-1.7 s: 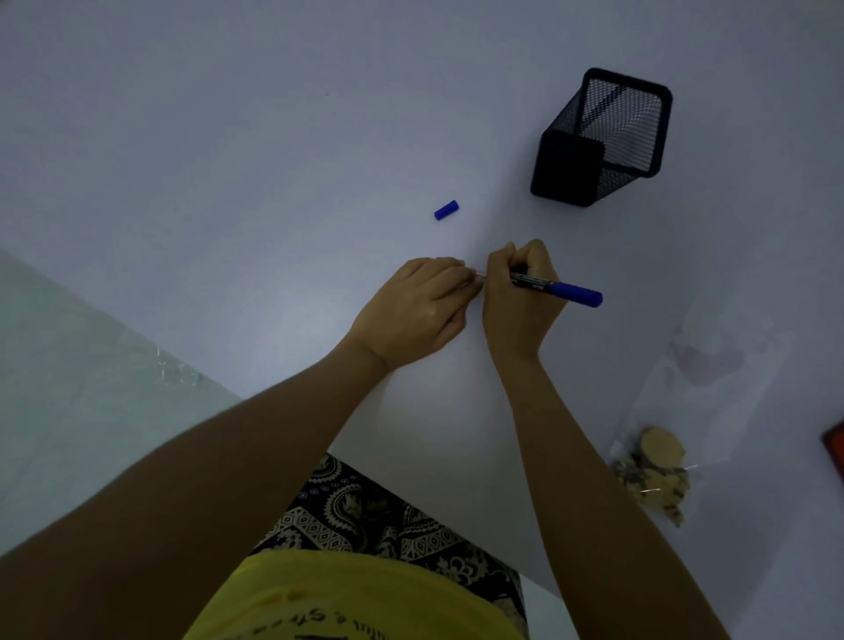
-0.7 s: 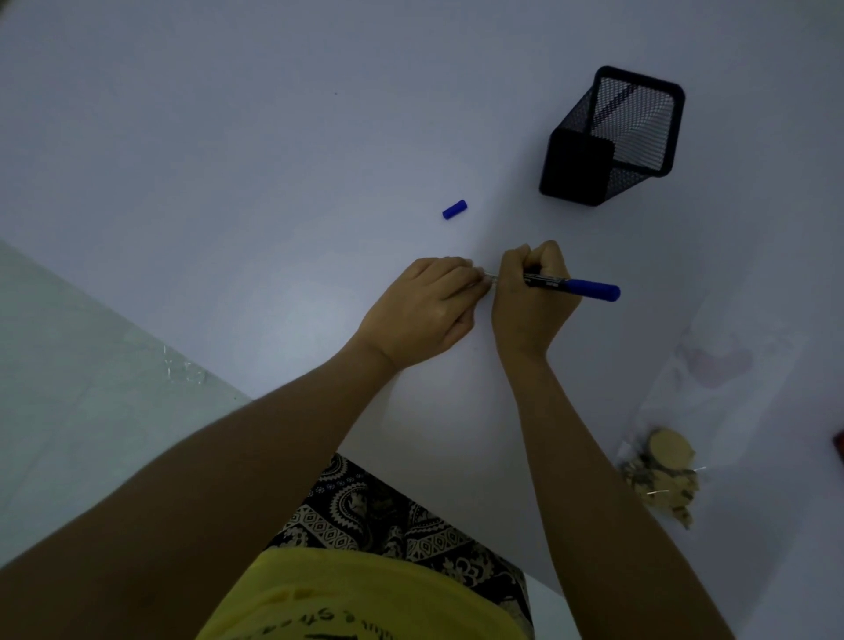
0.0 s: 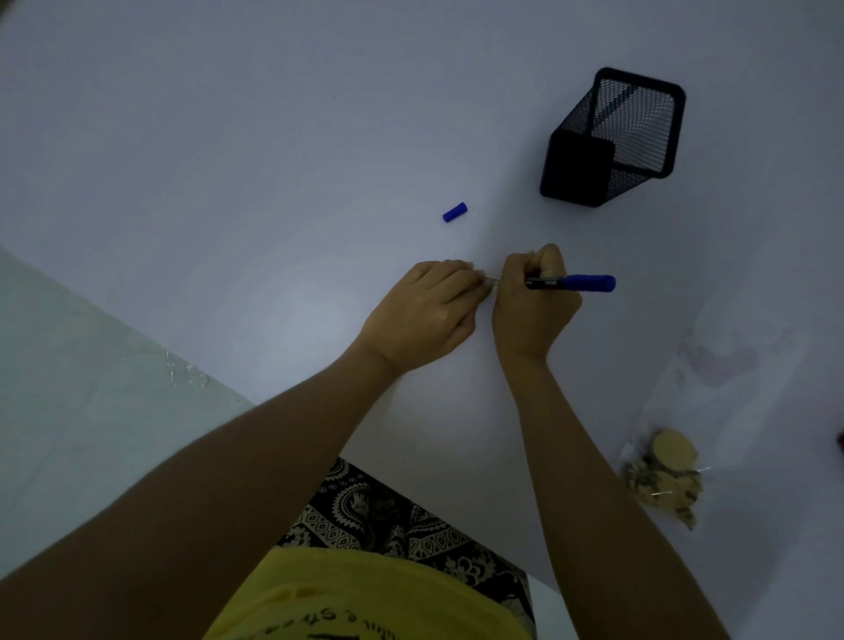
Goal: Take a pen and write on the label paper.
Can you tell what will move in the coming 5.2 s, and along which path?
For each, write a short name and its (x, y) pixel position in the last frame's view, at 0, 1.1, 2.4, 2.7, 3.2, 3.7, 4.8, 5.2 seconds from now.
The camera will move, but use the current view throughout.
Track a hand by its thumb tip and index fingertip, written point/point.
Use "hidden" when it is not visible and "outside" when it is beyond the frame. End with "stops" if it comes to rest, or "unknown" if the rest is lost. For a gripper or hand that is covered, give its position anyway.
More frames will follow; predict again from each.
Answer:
blue marker pen: (557, 282) (557, 281) (503, 302) (500, 307) (519, 286) (474, 246) outside outside
small blue pen cap: (455, 212) (455, 212) (455, 212) (455, 212) (455, 212) (455, 212) outside outside
left hand: (474, 302)/(485, 280) (473, 304)/(481, 283) (472, 311)/(480, 295) (474, 316)/(488, 303) (498, 324)/(499, 302) (519, 289)/(495, 261) outside outside
right hand: (520, 254)/(523, 276) (517, 252)/(520, 277) (494, 236)/(501, 262) (488, 256)/(499, 271) (514, 210)/(521, 247) (473, 211)/(478, 216) outside outside

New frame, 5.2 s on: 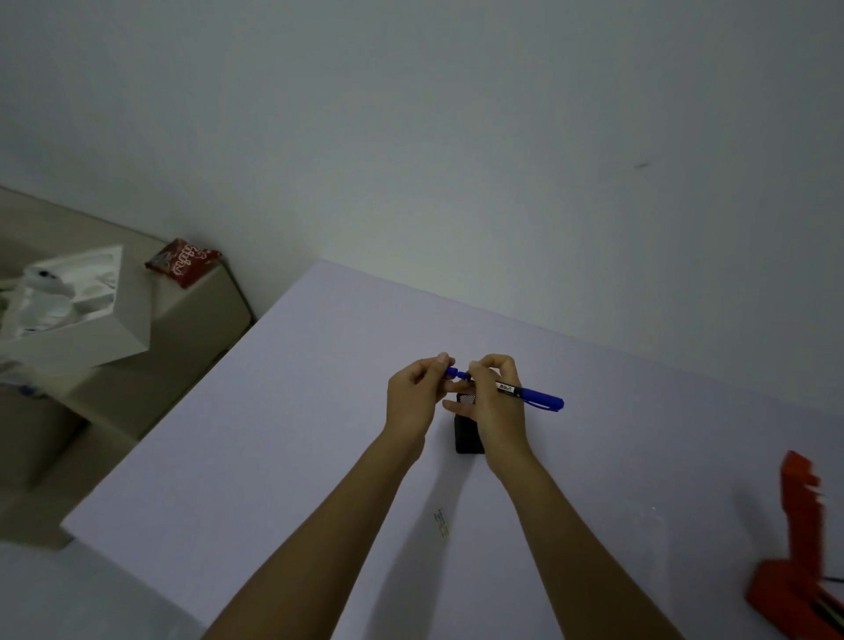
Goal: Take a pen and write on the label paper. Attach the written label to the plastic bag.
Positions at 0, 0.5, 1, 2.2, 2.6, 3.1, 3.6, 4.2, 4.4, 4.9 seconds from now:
blue marker pen: (510, 391) (531, 384) (516, 393) (493, 402) stops
small blue pen cap: (451, 372) (476, 375) (489, 404) hidden hidden hidden hidden hidden hidden hidden
small white written label: (442, 524) (442, 524) (442, 524) (442, 524) (442, 524) (439, 521) (444, 514) (455, 445) (456, 427) (445, 424)
left hand: (442, 355)/(457, 361) (468, 360)/(474, 361) (450, 410)/(449, 403) (418, 462)/(419, 459) (417, 484)/(418, 480) (429, 507)/(434, 501) (431, 506)/(435, 501) (450, 445)/(452, 438) (452, 427)/(457, 421) (440, 424)/(444, 415)
right hand: (472, 364)/(475, 365) (497, 350)/(496, 378) (502, 390)/(496, 404) (441, 522)/(439, 484) (441, 524)/(439, 506) (442, 525)/(444, 507) (443, 523)/(446, 498) (461, 442)/(455, 439) (465, 425)/(455, 423) (451, 420)/(446, 417)

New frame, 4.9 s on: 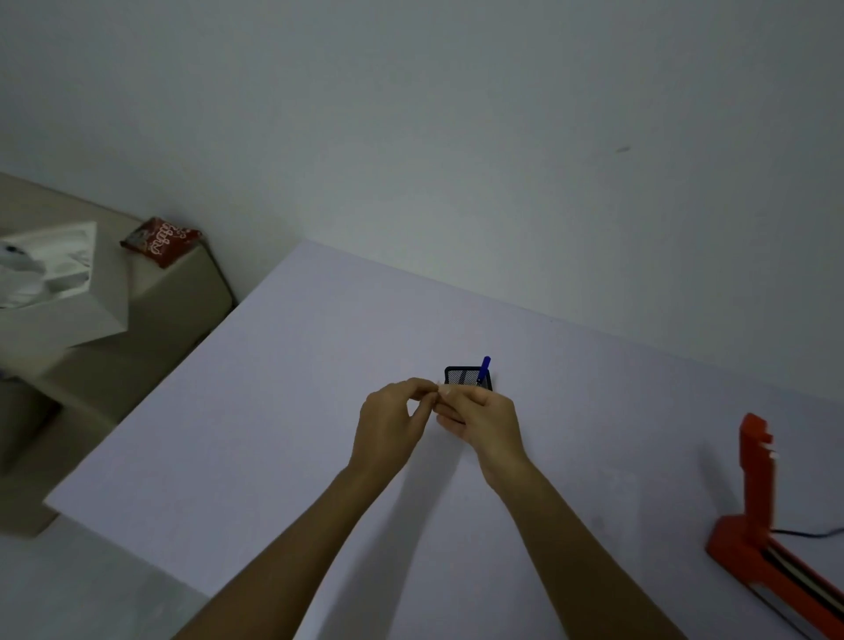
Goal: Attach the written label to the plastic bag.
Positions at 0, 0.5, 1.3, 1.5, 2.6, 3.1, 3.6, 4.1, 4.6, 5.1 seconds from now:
small white written label: (439, 389) (441, 379) (437, 393) (434, 394) (406, 419) (494, 451) (611, 520) (601, 532) stops
left hand: (433, 392)/(437, 384) (434, 379)/(439, 374) (431, 399)/(435, 388) (425, 397)/(430, 394) (402, 417)/(402, 418) (489, 451)/(486, 439) (594, 506)/(594, 511) (589, 520)/(589, 519) (591, 522)/(587, 522) (581, 545)/(586, 526)
right hand: (443, 389)/(438, 387) (447, 375)/(441, 377) (439, 392)/(430, 392) (434, 393)/(427, 394) (438, 448)/(435, 445) (504, 449)/(497, 449) (629, 528)/(624, 526) (615, 536)/(615, 541) (613, 538)/(616, 543) (615, 557)/(615, 534)

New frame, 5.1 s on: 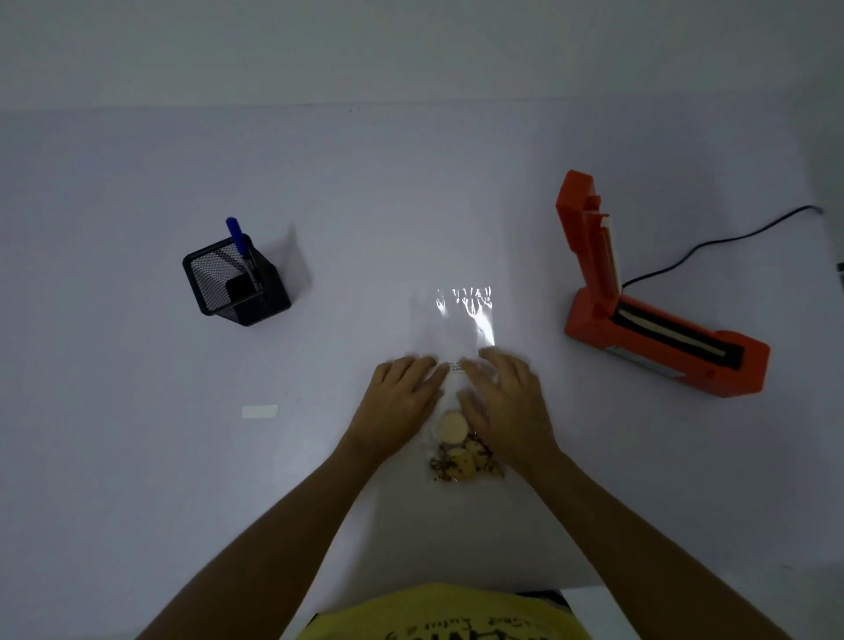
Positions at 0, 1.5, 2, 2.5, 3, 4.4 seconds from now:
small white written label: (455, 367) (457, 368) (457, 368) (457, 368) (436, 360) (381, 235)
clear plastic bag of dried slices: (455, 402) (455, 402) (455, 402) (455, 402) (445, 398) (409, 283)
left hand: (436, 389)/(440, 365) (437, 397)/(439, 370) (435, 397)/(432, 368) (426, 382)/(413, 344) (409, 389)/(395, 371) (404, 278)/(386, 246)
right hand: (468, 390)/(470, 362) (470, 401)/(470, 368) (469, 400)/(473, 360) (484, 395)/(494, 352) (484, 405)/(481, 377) (482, 339)/(486, 331)

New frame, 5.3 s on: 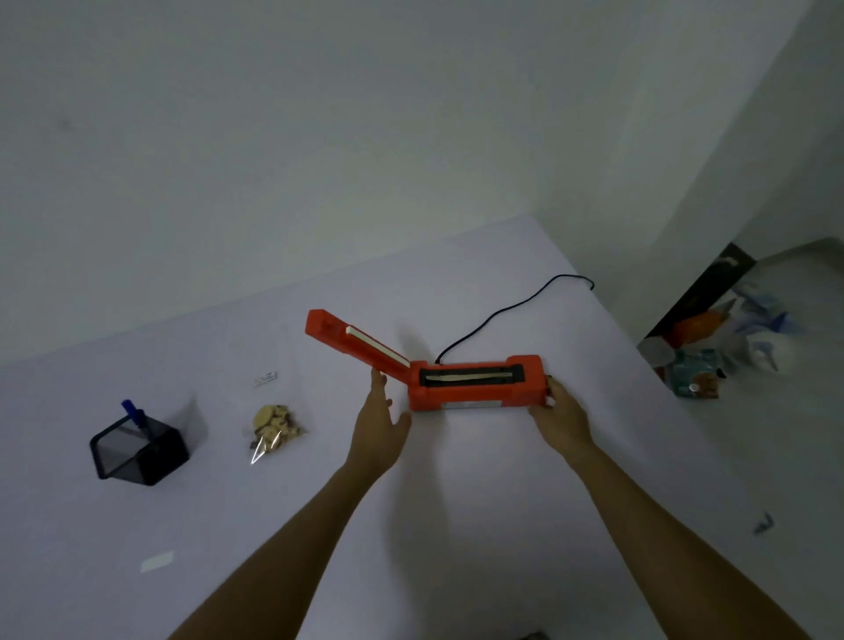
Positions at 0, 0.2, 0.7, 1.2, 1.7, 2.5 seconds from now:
orange heat sealer: (473, 384) (476, 373) (474, 367) (474, 366) (451, 353) (402, 309)
left hand: (411, 409)/(375, 360) (415, 404)/(391, 352) (416, 402)/(418, 353) (424, 409)/(422, 355) (406, 397)/(399, 345) (360, 348)/(352, 300)
right hand: (532, 401)/(530, 381) (531, 384)/(526, 368) (535, 388)/(534, 354) (532, 390)/(535, 351) (502, 366)/(499, 338) (446, 312)/(443, 293)

